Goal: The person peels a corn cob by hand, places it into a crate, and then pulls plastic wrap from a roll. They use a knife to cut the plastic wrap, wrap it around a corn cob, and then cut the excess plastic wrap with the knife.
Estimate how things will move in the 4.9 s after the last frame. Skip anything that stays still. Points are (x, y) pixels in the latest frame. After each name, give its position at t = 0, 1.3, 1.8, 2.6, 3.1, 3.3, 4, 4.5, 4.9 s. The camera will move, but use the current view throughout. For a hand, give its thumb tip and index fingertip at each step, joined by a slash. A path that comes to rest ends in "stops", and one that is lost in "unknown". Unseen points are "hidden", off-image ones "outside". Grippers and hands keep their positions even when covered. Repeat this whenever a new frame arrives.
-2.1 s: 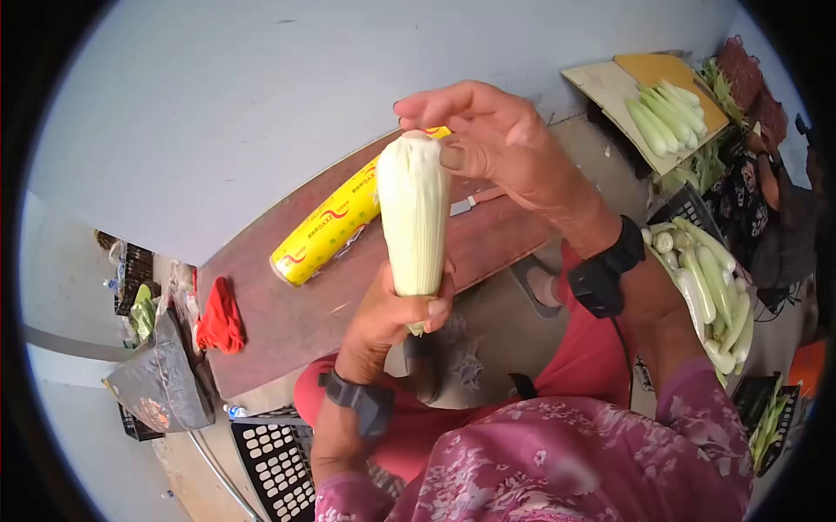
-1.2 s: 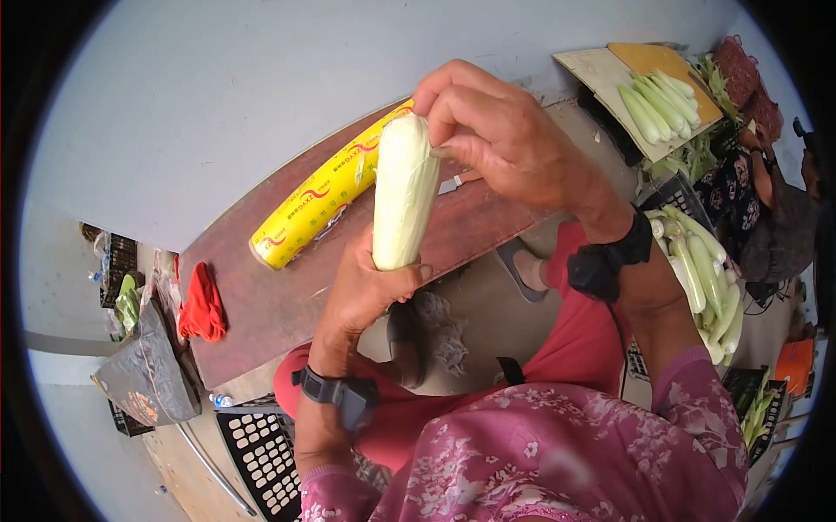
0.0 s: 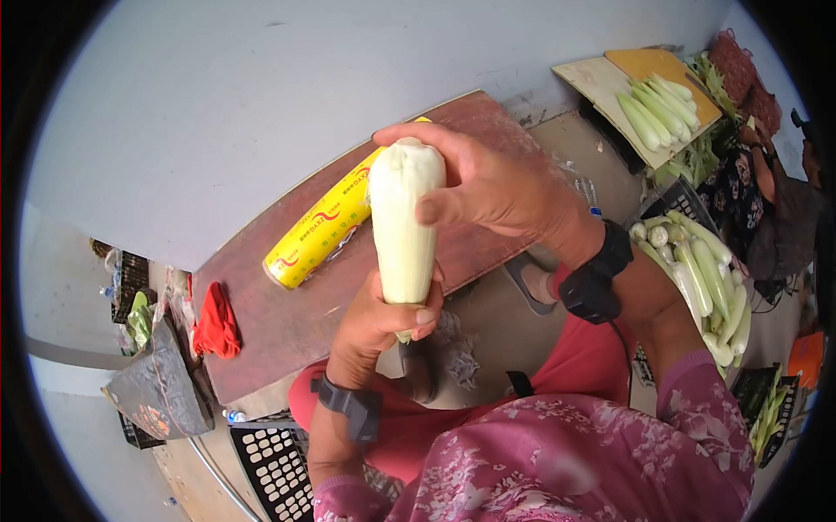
pale green corn cob: (406, 228) (396, 211) (392, 212) (393, 206) (385, 204) (393, 206) (388, 204) (397, 205) (395, 207)
left hand: (427, 318)/(438, 274) (395, 253)/(374, 236) (384, 257)/(362, 235) (388, 251)/(369, 236) (391, 250)/(370, 234) (390, 253)/(368, 236) (406, 258)/(381, 234) (410, 261)/(389, 241) (411, 264)/(392, 245)
right hand: (413, 190)/(376, 154) (402, 156)/(377, 146) (402, 141)/(375, 150) (381, 185)/(384, 143) (394, 182)/(389, 131) (378, 203)/(397, 128) (377, 190)/(397, 124) (413, 124)/(399, 139) (388, 180)/(388, 139)

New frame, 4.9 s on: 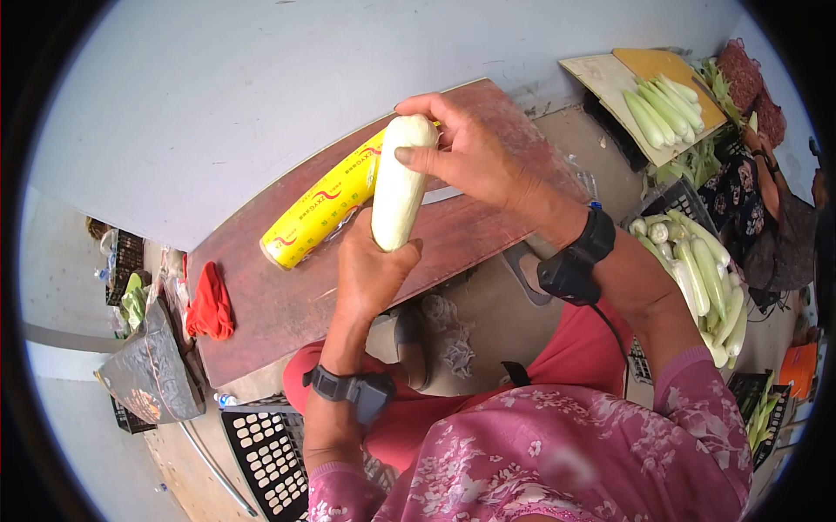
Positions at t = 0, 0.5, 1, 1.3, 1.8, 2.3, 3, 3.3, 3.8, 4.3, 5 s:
pale green corn cob: (401, 185) (392, 182) (394, 184) (398, 184) (400, 184) (405, 185) (391, 177) (392, 178) (382, 174) (386, 176) (392, 187)
left hand: (414, 244)/(395, 224) (412, 241)/(395, 217) (412, 241)/(390, 216) (410, 241)/(389, 217) (410, 238)/(388, 219) (406, 237)/(382, 211) (405, 230)/(381, 213) (406, 230)/(381, 213) (383, 219)/(359, 205) (378, 223)/(355, 208) (391, 234)/(365, 217)
right hand: (396, 156)/(397, 116) (414, 152)/(420, 130) (416, 156)/(425, 151) (420, 135)/(431, 130) (427, 121)/(436, 114) (422, 123)/(432, 125) (425, 117)/(425, 125) (424, 102)/(422, 93) (401, 143)/(406, 183) (412, 146)/(420, 171) (418, 127)/(415, 148)

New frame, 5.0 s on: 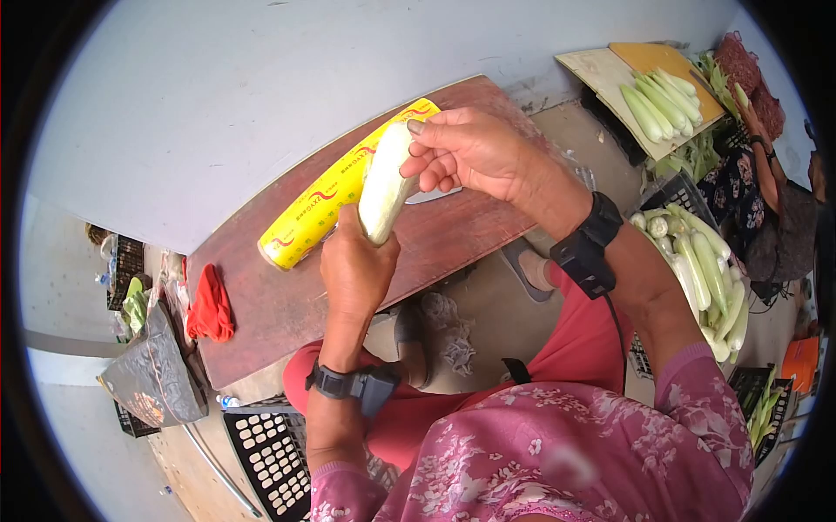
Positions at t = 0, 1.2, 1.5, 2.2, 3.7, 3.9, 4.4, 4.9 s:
pale green corn cob: (387, 185) (410, 192) (392, 185) (419, 196) (424, 147) (434, 140) (411, 168) (407, 172)
left hand: (387, 233)/(361, 217) (413, 250)/(391, 229) (412, 245)/(402, 228) (440, 262)/(433, 232) (450, 219)/(444, 197) (464, 261)/(468, 235) (417, 205)/(438, 202) (441, 221)/(427, 211)
right hand: (410, 125)/(408, 146) (454, 88)/(446, 97) (450, 164)/(459, 175) (399, 131)/(412, 116) (457, 44)/(411, 70) (478, 31)/(425, 54) (434, 65)/(383, 97) (453, 50)/(393, 89)

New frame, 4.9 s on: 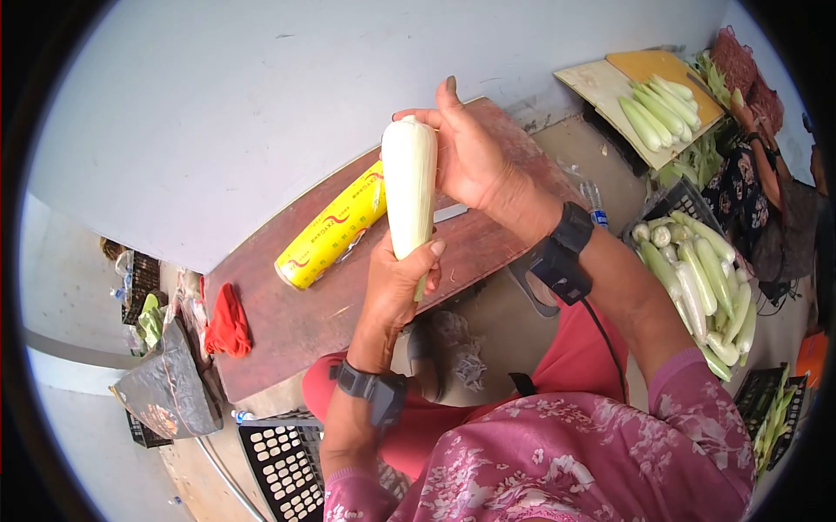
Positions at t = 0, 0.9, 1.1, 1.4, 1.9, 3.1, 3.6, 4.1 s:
pale green corn cob: (410, 198) (285, 332) (231, 418) (302, 464) (345, 437) (357, 443) (357, 443) hidden
left hand: (441, 243)/(429, 234) (299, 386)/(312, 359) (251, 436)/(256, 422) (310, 471)/(318, 474) (357, 450)/(356, 450) (365, 486)/(366, 487) (270, 463)/(269, 453) (298, 246)/(303, 241)
right hand: (445, 82)/(393, 122) (399, 151)/(389, 169) (413, 148)/(405, 158) (406, 174)/(401, 180) (469, 172)/(464, 175) (485, 177)/(481, 180) (456, 159)/(456, 163) (437, 148)/(441, 153)

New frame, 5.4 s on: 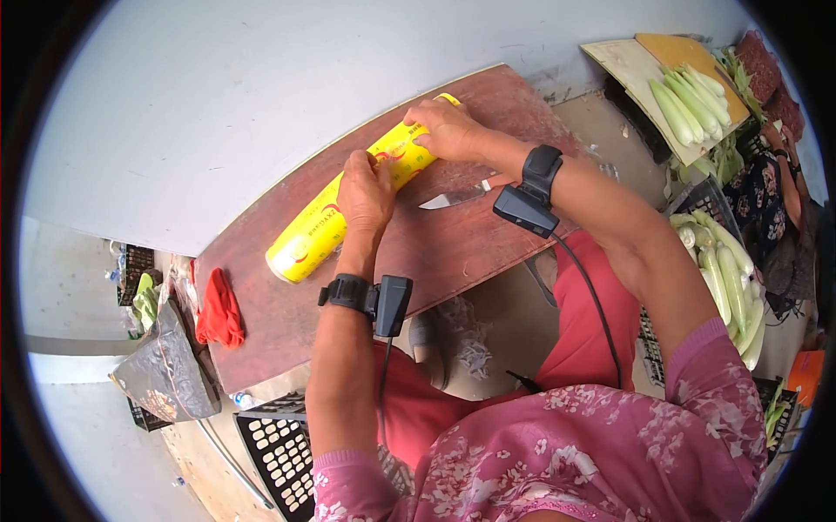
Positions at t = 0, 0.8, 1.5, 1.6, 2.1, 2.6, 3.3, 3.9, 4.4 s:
left hand: (385, 161)/(373, 167) (388, 170)/(380, 172) (398, 174)/(393, 174) (399, 176)/(394, 174) (393, 174)/(388, 175) (396, 178)/(391, 175) (386, 173)/(381, 176) (391, 186)/(384, 186) (366, 178)/(359, 180)
right hand: (419, 141)/(410, 124) (403, 160)/(394, 151) (417, 156)/(410, 151) (428, 144)/(421, 139) (436, 134)/(437, 130) (457, 131)/(458, 127) (450, 127)/(450, 121) (455, 146)/(458, 141) (447, 140)/(448, 137)

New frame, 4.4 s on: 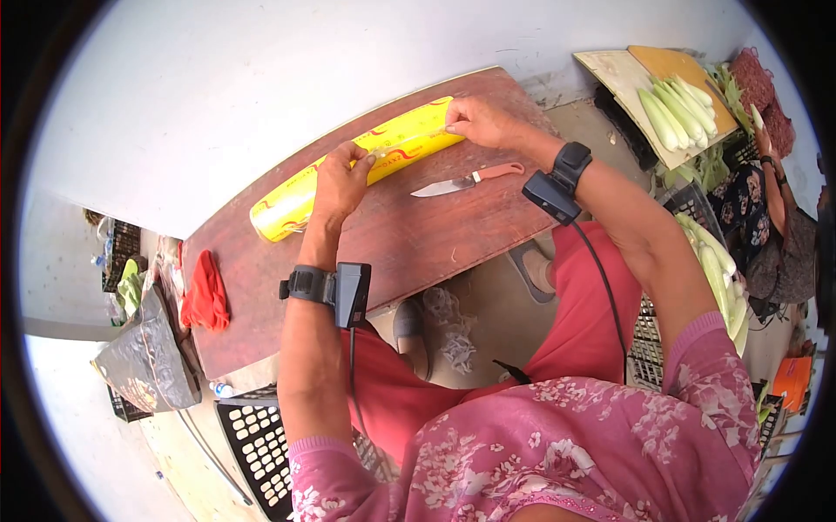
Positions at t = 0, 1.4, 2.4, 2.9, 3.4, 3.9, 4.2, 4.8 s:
left hand: (370, 157)/(362, 159) (383, 150)/(368, 150) (324, 146)/(331, 151) (313, 141)/(319, 147) (319, 139)/(324, 145) (314, 147)/(322, 154) (349, 221)/(350, 227) (382, 281)/(385, 276)
right hand: (448, 128)/(449, 126) (442, 122)/(442, 122) (449, 121)/(452, 119) (447, 116)/(454, 119) (451, 149)/(458, 152) (451, 139)/(453, 137) (467, 185)/(469, 178) (483, 213)/(484, 208)

